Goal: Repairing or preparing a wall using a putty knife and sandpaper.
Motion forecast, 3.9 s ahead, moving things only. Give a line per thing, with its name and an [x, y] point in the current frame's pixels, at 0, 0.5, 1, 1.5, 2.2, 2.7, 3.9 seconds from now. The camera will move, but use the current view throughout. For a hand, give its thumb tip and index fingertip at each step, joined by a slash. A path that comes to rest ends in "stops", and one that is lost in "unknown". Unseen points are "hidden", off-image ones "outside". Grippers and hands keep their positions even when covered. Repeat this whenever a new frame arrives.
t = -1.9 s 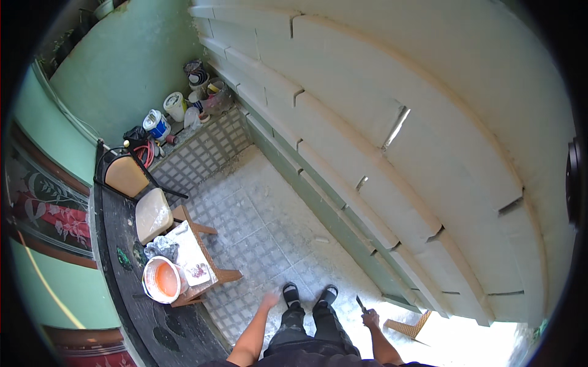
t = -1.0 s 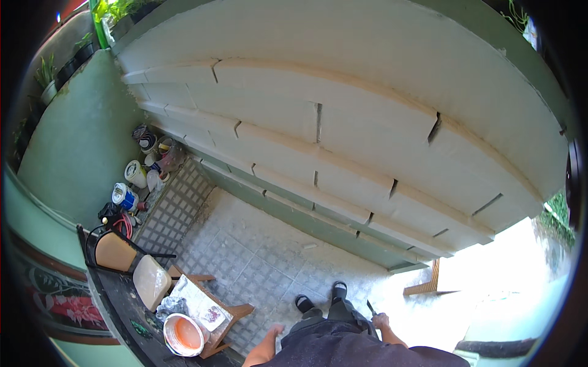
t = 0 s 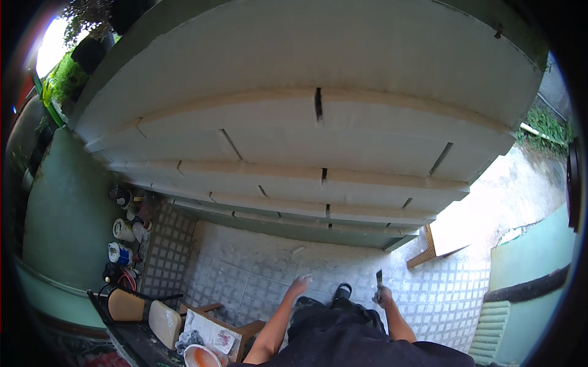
putty knife with dark handle: [379, 284] [374, 263] [387, 239] [412, 211] [428, 183] [435, 188] [442, 191]
left hand: [311, 277]/[309, 276] [371, 268]/[371, 258] [384, 243]/[387, 233] [405, 218]/[408, 211] [416, 191]/[416, 187] [423, 195]/[425, 191] [433, 199]/[433, 193]
right hand: [379, 286]/[376, 289] [385, 257]/[380, 258] [398, 232]/[412, 229] [425, 200]/[439, 201] [433, 179]/[433, 183] [442, 183]/[442, 187] [451, 185]/[450, 188]

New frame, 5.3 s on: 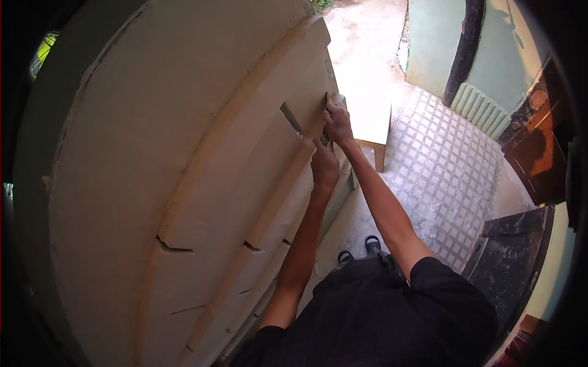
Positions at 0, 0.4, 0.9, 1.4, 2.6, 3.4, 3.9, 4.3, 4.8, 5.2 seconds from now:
putty knife with dark handle: [326, 128] [323, 127] [316, 134] [311, 139] [327, 133] [251, 78] [267, 64] [273, 62] [272, 72] [276, 64]
left hand: [330, 142]/[321, 141] [331, 136]/[321, 133] [317, 150]/[308, 141] [314, 156]/[305, 149] [327, 156]/[317, 150] [248, 101]/[238, 98] [271, 81]/[262, 87] [279, 81]/[269, 86] [279, 88]/[269, 94] [283, 75]/[274, 80]
right hand: [325, 111]/[326, 108] [326, 107]/[325, 101] [318, 115]/[320, 116] [316, 120]/[321, 122] [323, 117]/[326, 114] [264, 80]/[264, 39] [269, 60]/[274, 31] [274, 56]/[272, 37] [275, 65]/[272, 52] [280, 48]/[280, 20]

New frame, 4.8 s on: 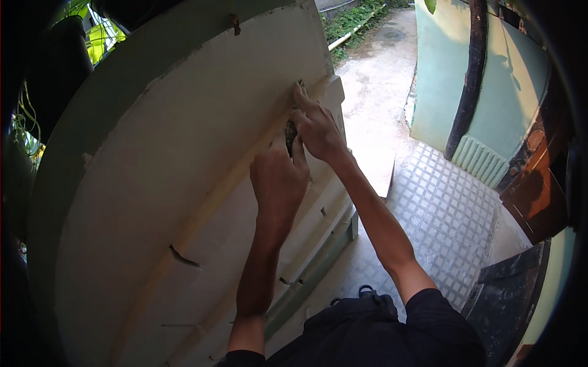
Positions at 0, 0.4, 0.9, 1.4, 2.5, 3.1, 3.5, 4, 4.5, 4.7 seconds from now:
putty knife with dark handle: [292, 124] [296, 118] [293, 116] [296, 116] [327, 121] [317, 204] [255, 150] [274, 131] [297, 110] [297, 106]
left hand: [298, 139]/[289, 143] [302, 128]/[294, 131] [303, 120]/[294, 123] [304, 126]/[293, 135] [321, 140]/[313, 137] [316, 227]/[303, 208] [252, 174]/[245, 163] [278, 143]/[274, 144] [297, 123]/[290, 127] [300, 120]/[291, 127]
right hand: [295, 118]/[294, 106] [300, 104]/[303, 78] [299, 101]/[304, 79] [300, 101]/[309, 76] [337, 101]/[350, 76] [318, 186]/[332, 166] [267, 145]/[275, 123] [285, 111]/[288, 105] [304, 103]/[300, 104] [305, 103]/[301, 96]

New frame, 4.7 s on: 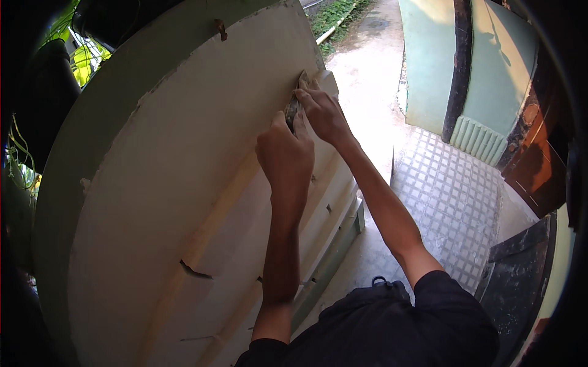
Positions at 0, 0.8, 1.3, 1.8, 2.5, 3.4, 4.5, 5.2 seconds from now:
putty knife with dark handle: [294, 106] [303, 109] [305, 106] [303, 101] [304, 100] [340, 175] [394, 277] [376, 235]
left hand: [299, 119]/[291, 128] [308, 117]/[301, 124] [313, 116]/[305, 121] [309, 112]/[302, 117] [312, 110]/[304, 116] [344, 200]/[335, 186] [334, 317]/[335, 320] [362, 347]/[364, 346]
right hand: [301, 102]/[297, 96] [307, 93]/[302, 99] [304, 94]/[300, 86] [306, 83]/[304, 79] [308, 82]/[304, 78] [339, 164]/[346, 140] [393, 280]/[392, 280] [368, 248]/[362, 237]

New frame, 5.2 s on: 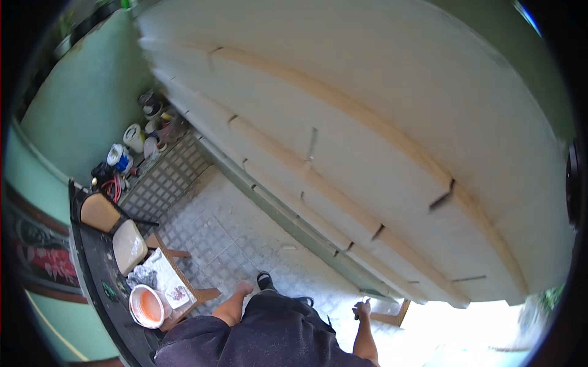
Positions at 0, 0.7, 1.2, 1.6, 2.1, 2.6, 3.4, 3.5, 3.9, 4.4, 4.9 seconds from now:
putty knife with dark handle: [357, 311] [319, 296] [295, 260] [275, 226] [270, 222] [246, 209] [174, 201] [168, 202] [145, 222] [156, 273] [158, 274]
left hand: [246, 289]/[244, 290] [224, 272]/[225, 272] [221, 298]/[223, 300] [203, 276]/[205, 279] [212, 287]/[214, 290] [188, 276]/[188, 277] [215, 286]/[218, 286] [218, 286]/[221, 286] [187, 261]/[191, 262] [174, 263]/[179, 263] [173, 266]/[175, 265]
right hand: [348, 304]/[358, 298] [319, 285]/[315, 290] [300, 261]/[302, 260] [270, 226]/[274, 225] [268, 223]/[272, 223] [244, 212]/[246, 212] [184, 204]/[185, 203] [178, 208]/[177, 207] [152, 229]/[152, 229] [163, 267]/[159, 271] [160, 262]/[156, 266]

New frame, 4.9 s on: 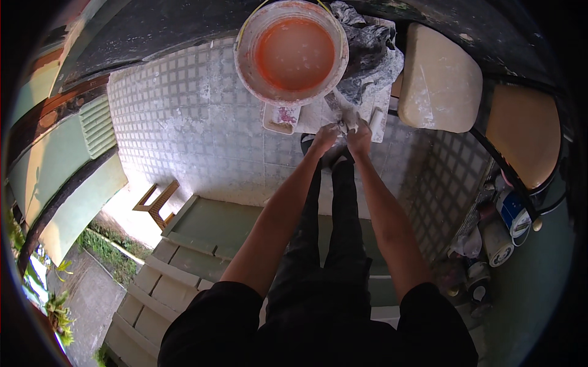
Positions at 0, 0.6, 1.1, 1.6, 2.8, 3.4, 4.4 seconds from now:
white piece of sandpaper: [378, 125] [380, 141] [403, 197] [252, 172] [186, 239] [173, 251] [114, 331]
left hand: [335, 130]/[337, 126] [302, 157]/[301, 153] [272, 196]/[268, 191] [239, 186]/[243, 173] [193, 234]/[198, 224] [175, 245]/[185, 239] [215, 253]/[218, 249]
right hand: [353, 129]/[357, 113] [368, 148]/[373, 141] [389, 184]/[400, 175] [264, 171]/[261, 161] [181, 230]/[186, 229] [171, 247]/[176, 247] [121, 338]/[119, 332]

